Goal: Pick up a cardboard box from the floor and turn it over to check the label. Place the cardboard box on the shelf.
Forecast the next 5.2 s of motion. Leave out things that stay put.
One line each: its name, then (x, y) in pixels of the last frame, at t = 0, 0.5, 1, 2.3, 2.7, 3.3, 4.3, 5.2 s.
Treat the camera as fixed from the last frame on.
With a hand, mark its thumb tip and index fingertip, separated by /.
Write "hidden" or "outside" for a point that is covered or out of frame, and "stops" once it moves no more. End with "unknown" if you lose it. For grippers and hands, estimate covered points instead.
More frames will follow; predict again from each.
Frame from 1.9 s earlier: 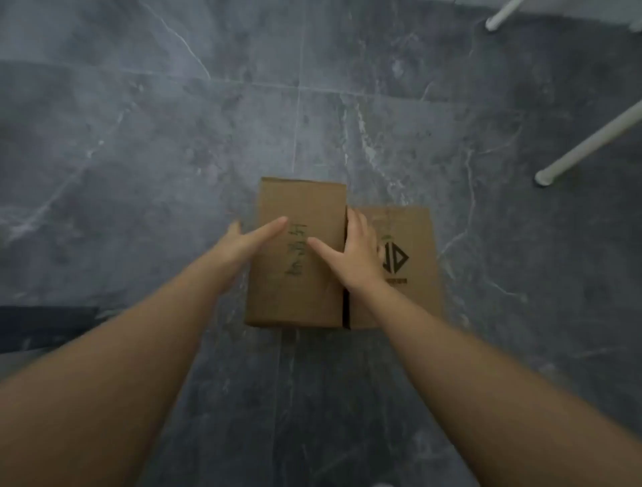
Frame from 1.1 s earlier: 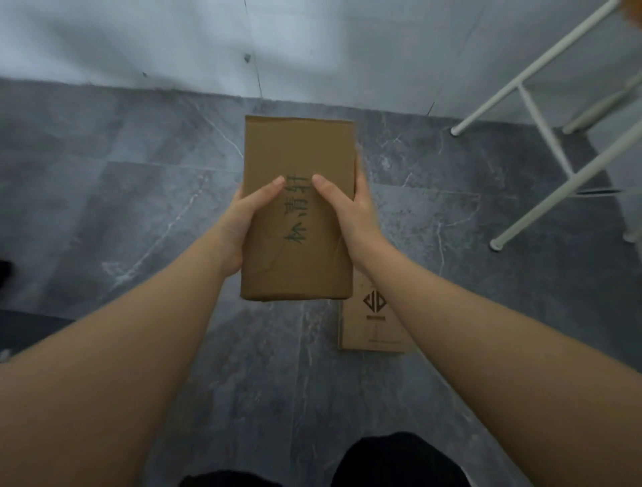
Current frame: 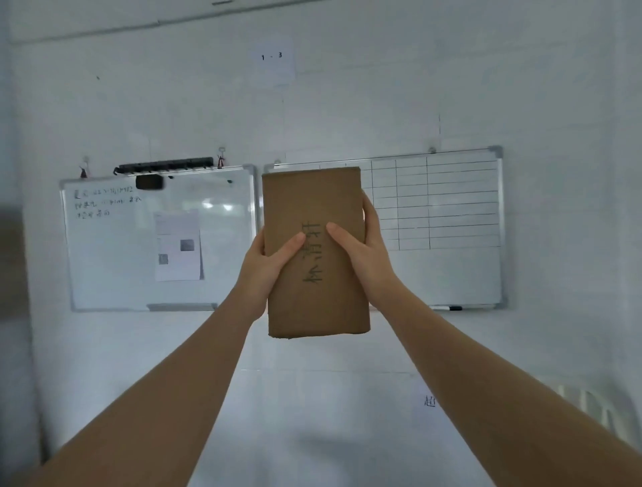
cardboard box with green Chinese characters: (316, 253) (302, 229) (314, 228) (332, 234) (317, 231) (328, 227) (329, 224) (350, 243)
left hand: (302, 233)/(290, 222) (285, 212)/(276, 204) (294, 200)/(274, 163) (328, 219)/(280, 184) (365, 231)/(260, 186) (325, 221)/(278, 184) (290, 209)/(306, 205) (284, 211)/(303, 207)
right hand: (325, 222)/(354, 188) (350, 203)/(361, 197) (352, 193)/(346, 215) (347, 213)/(372, 189) (362, 189)/(357, 187) (357, 211)/(401, 195) (351, 206)/(358, 188) (415, 204)/(402, 173)

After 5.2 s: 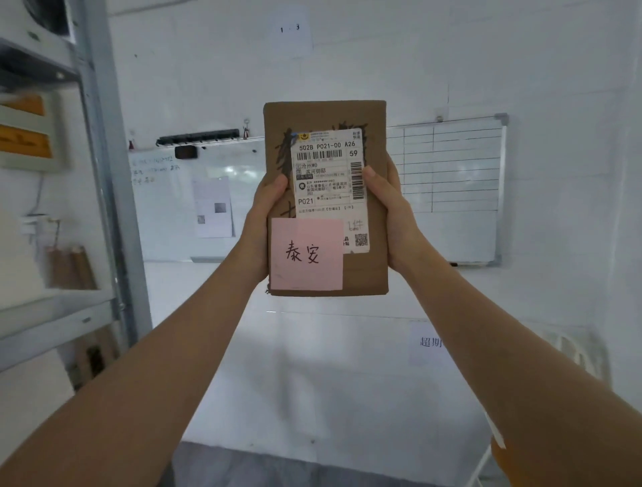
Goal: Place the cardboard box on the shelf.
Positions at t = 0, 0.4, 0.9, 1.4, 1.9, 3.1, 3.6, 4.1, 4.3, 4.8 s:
cardboard box with green Chinese characters: (327, 198) (299, 205) hidden hidden hidden hidden hidden hidden hidden hidden
left hand: (288, 180)/(303, 177) (213, 174)/(236, 177) unknown
right hand: (357, 176)/(364, 155) (338, 167)/(331, 141) unknown

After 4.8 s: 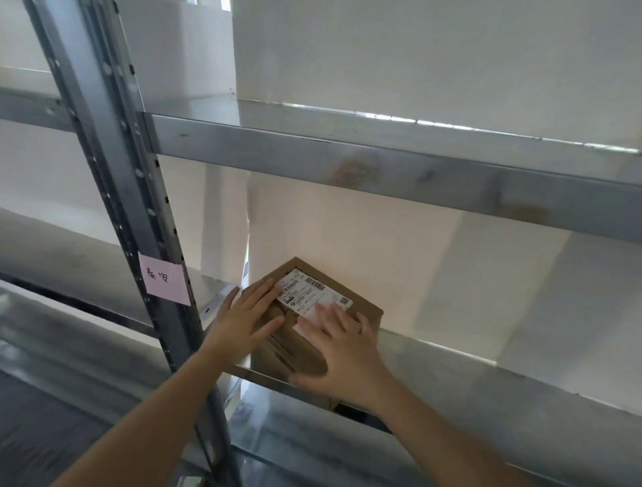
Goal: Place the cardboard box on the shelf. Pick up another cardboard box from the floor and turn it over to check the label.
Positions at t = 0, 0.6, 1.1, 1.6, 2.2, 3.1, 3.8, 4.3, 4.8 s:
cardboard box with green Chinese characters: (311, 326) (292, 313) (294, 335) outside outside hidden hidden hidden hidden
left hand: (278, 318)/(278, 279) (260, 328)/(252, 281) (314, 335)/(293, 272) outside unknown
right hand: (288, 372)/(298, 311) (325, 331)/(323, 291) (397, 349)/(415, 301) outside unknown

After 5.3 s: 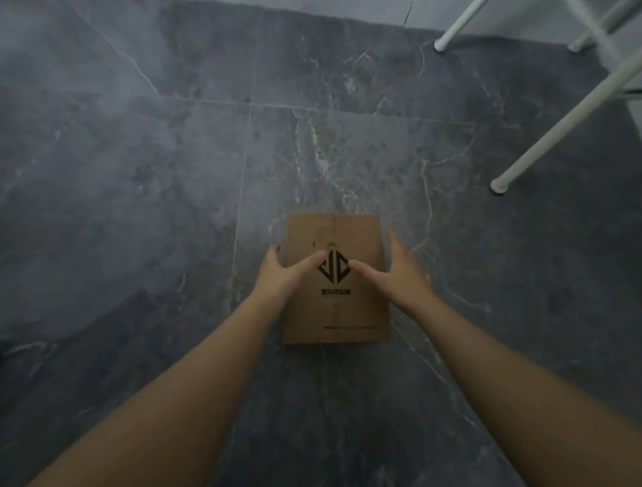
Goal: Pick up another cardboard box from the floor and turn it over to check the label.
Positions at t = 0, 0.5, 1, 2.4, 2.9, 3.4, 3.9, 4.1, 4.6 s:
left hand: (326, 252)/(284, 247) (328, 257)/(297, 245) unknown
right hand: (339, 260)/(381, 226) (342, 254)/(366, 233) unknown

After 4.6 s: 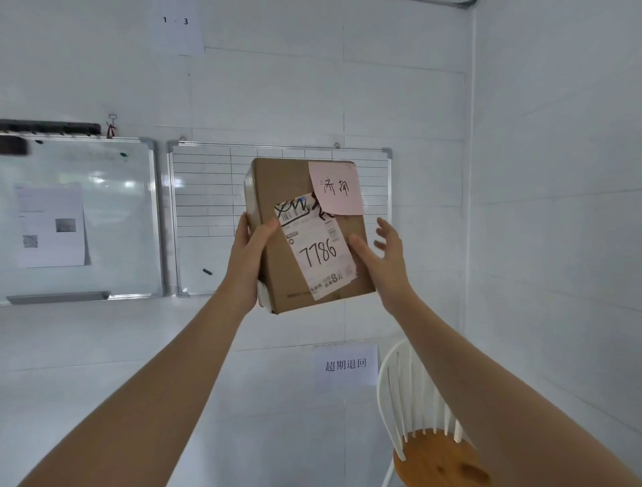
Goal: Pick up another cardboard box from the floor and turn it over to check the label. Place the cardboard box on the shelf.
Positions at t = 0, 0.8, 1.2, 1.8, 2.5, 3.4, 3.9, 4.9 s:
cardboard box with black diamond logo: (310, 234) (301, 242) (276, 240) (169, 276) hidden hidden hidden hidden
left hand: (280, 218)/(267, 210) (269, 232)/(265, 216) (241, 229)/(240, 215) (107, 276)/(101, 249) unknown
right hand: (346, 234)/(374, 219) (329, 239)/(337, 212) (303, 238)/(314, 209) (215, 271)/(210, 229) unknown

